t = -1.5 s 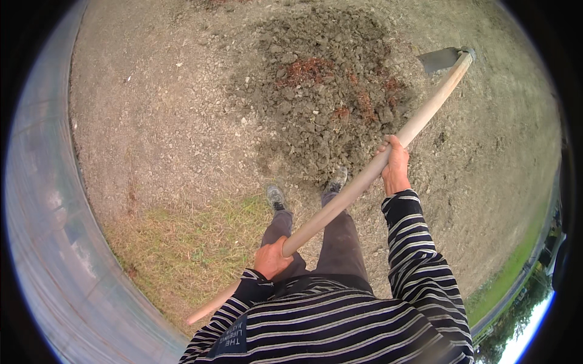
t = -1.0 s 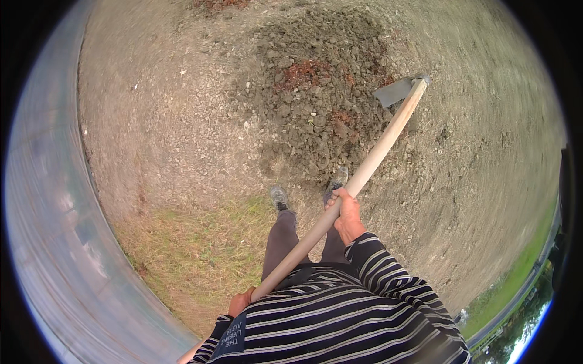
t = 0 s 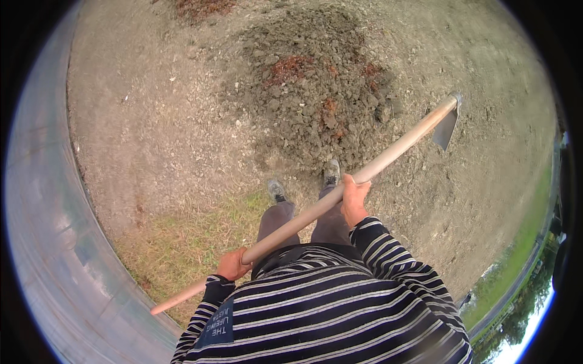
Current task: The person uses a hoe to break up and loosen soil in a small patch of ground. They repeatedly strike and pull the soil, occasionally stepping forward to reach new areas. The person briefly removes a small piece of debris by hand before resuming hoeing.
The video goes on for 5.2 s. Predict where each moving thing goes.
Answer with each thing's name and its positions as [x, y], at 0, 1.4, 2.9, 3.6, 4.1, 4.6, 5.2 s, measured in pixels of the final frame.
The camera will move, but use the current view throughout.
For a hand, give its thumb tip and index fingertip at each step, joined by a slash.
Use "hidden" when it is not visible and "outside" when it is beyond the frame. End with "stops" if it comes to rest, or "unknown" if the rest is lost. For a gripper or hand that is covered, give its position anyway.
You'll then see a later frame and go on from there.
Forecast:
long wooden-handled hoe: [323, 205] [327, 202] [301, 195] [299, 175] [350, 91] [354, 128] [324, 157]
left hand: [251, 268]/[246, 259] [258, 270]/[251, 265] [242, 273]/[237, 267] [269, 299]/[263, 295] [296, 186]/[291, 180] [300, 209]/[291, 198] [210, 269]/[205, 263]
right hand: [345, 175]/[357, 176] [350, 165]/[350, 168] [318, 155]/[318, 159] [284, 181]/[292, 179] [370, 47]/[376, 52] [362, 103]/[364, 107] [309, 158]/[310, 161]

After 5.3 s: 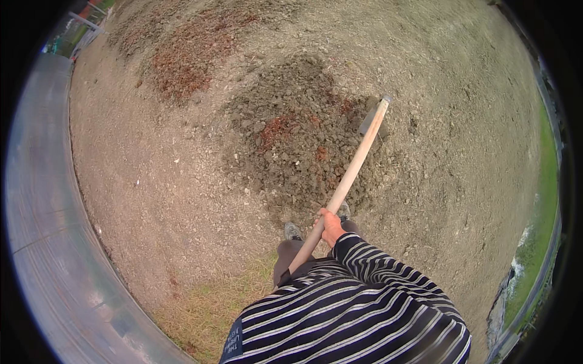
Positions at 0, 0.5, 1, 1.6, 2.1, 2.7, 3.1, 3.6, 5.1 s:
long wooden-handled hoe: [332, 207] [406, 156] [356, 197] [347, 215] [367, 198] [357, 224] [351, 202] [354, 209] [319, 197]
left hand: [250, 323]/[245, 319] [331, 213]/[329, 202] [310, 289]/[301, 283] [290, 309]/[283, 305] [292, 281]/[287, 274] [303, 325]/[295, 320] [303, 315]/[301, 311] [294, 307]/[287, 303] [223, 288]/[215, 274]
right hand: [319, 209]/[321, 211] [457, 98]/[460, 103] [356, 171]/[357, 172] [361, 169]/[362, 171] [382, 163]/[387, 163] [360, 197]/[361, 200] [350, 182]/[355, 183] [359, 186]/[360, 188] [335, 170]/[336, 174]

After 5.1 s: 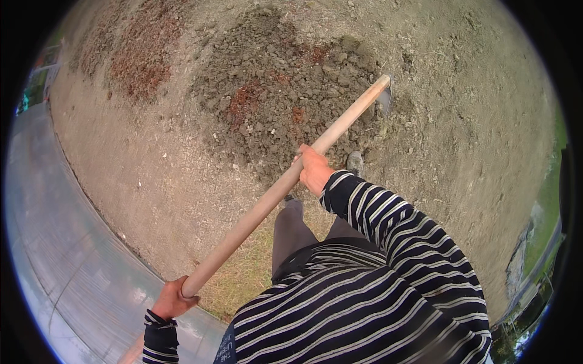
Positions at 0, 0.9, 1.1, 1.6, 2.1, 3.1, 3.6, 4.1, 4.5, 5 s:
long wooden-handled hoe: [275, 194] [270, 219] [271, 218] [289, 200] [310, 203] [199, 224] [262, 233] [246, 240] [256, 250] [279, 246]
left hand: [198, 302]/[191, 290] [221, 319]/[220, 312] [227, 314]/[223, 307] [231, 308]/[229, 302] [253, 301]/[246, 290] [126, 290]/[122, 283] [178, 299]/[176, 293] [179, 288]/[175, 282] [189, 296]/[188, 290] [202, 285]/[199, 278]
right hand: [299, 148]/[301, 152] [264, 216]/[278, 213] [263, 208]/[268, 210] [274, 208]/[284, 207] [311, 178]/[312, 180] [204, 209]/[205, 213] [243, 234]/[247, 235] [255, 223]/[257, 226] [269, 232]/[276, 234] [310, 220]/[309, 223]

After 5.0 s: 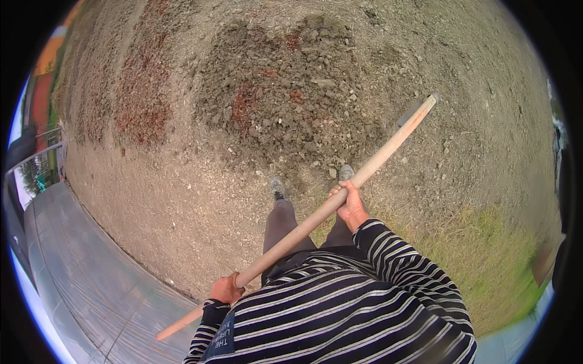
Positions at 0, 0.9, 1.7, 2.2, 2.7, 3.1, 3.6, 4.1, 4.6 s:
long wooden-handled hoe: [316, 218] [230, 215] [254, 179] [269, 207] [272, 201] [248, 177] [273, 169] [222, 146] [201, 138]
left hand: [243, 287]/[238, 280] [178, 264]/[177, 254] [166, 241]/[165, 235] [162, 233]/[161, 229] [163, 234]/[162, 229] [161, 231]/[159, 225] [190, 227]/[187, 219] [132, 176]/[131, 169] [100, 216]/[97, 207]
right hand: [341, 181]/[341, 185] [268, 173]/[272, 176] [326, 130]/[330, 125] [338, 125]/[341, 123] [359, 112]/[367, 112] [308, 145]/[305, 152] [318, 134]/[323, 139] [293, 124]/[294, 128] [248, 107]/[253, 113]

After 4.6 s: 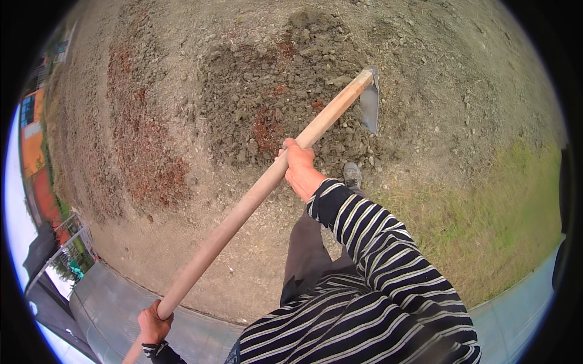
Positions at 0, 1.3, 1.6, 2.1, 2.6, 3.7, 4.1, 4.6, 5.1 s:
long wooden-handled hoe: [257, 195] [302, 223] [298, 218] [301, 203] [313, 204] [311, 230] [320, 220] [304, 243] [290, 251]
left hand: [175, 316]/[167, 309] [241, 317]/[236, 314] [245, 343]/[241, 341] [268, 337]/[264, 334] [279, 299]/[276, 293] [285, 305]/[280, 302] [293, 297]/[286, 292] [284, 308]/[278, 305] [272, 303]/[268, 299]
right hand: [290, 139]/[297, 144] [300, 198]/[308, 199] [288, 220]/[296, 221] [291, 195]/[300, 192] [308, 162]/[319, 159] [322, 166]/[327, 167] [327, 161]/[331, 162] [312, 179]/[315, 183] [307, 174]/[312, 175]

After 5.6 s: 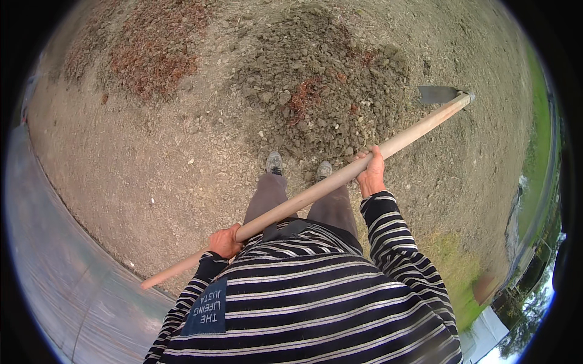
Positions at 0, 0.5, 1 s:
long wooden-handled hoe: [317, 191] [315, 202] [310, 229]
left hand: [239, 240]/[237, 233] [241, 262]/[237, 253] [250, 262]/[248, 254]
right hand: [369, 145]/[367, 147] [351, 162]/[350, 165] [356, 192]/[355, 197]

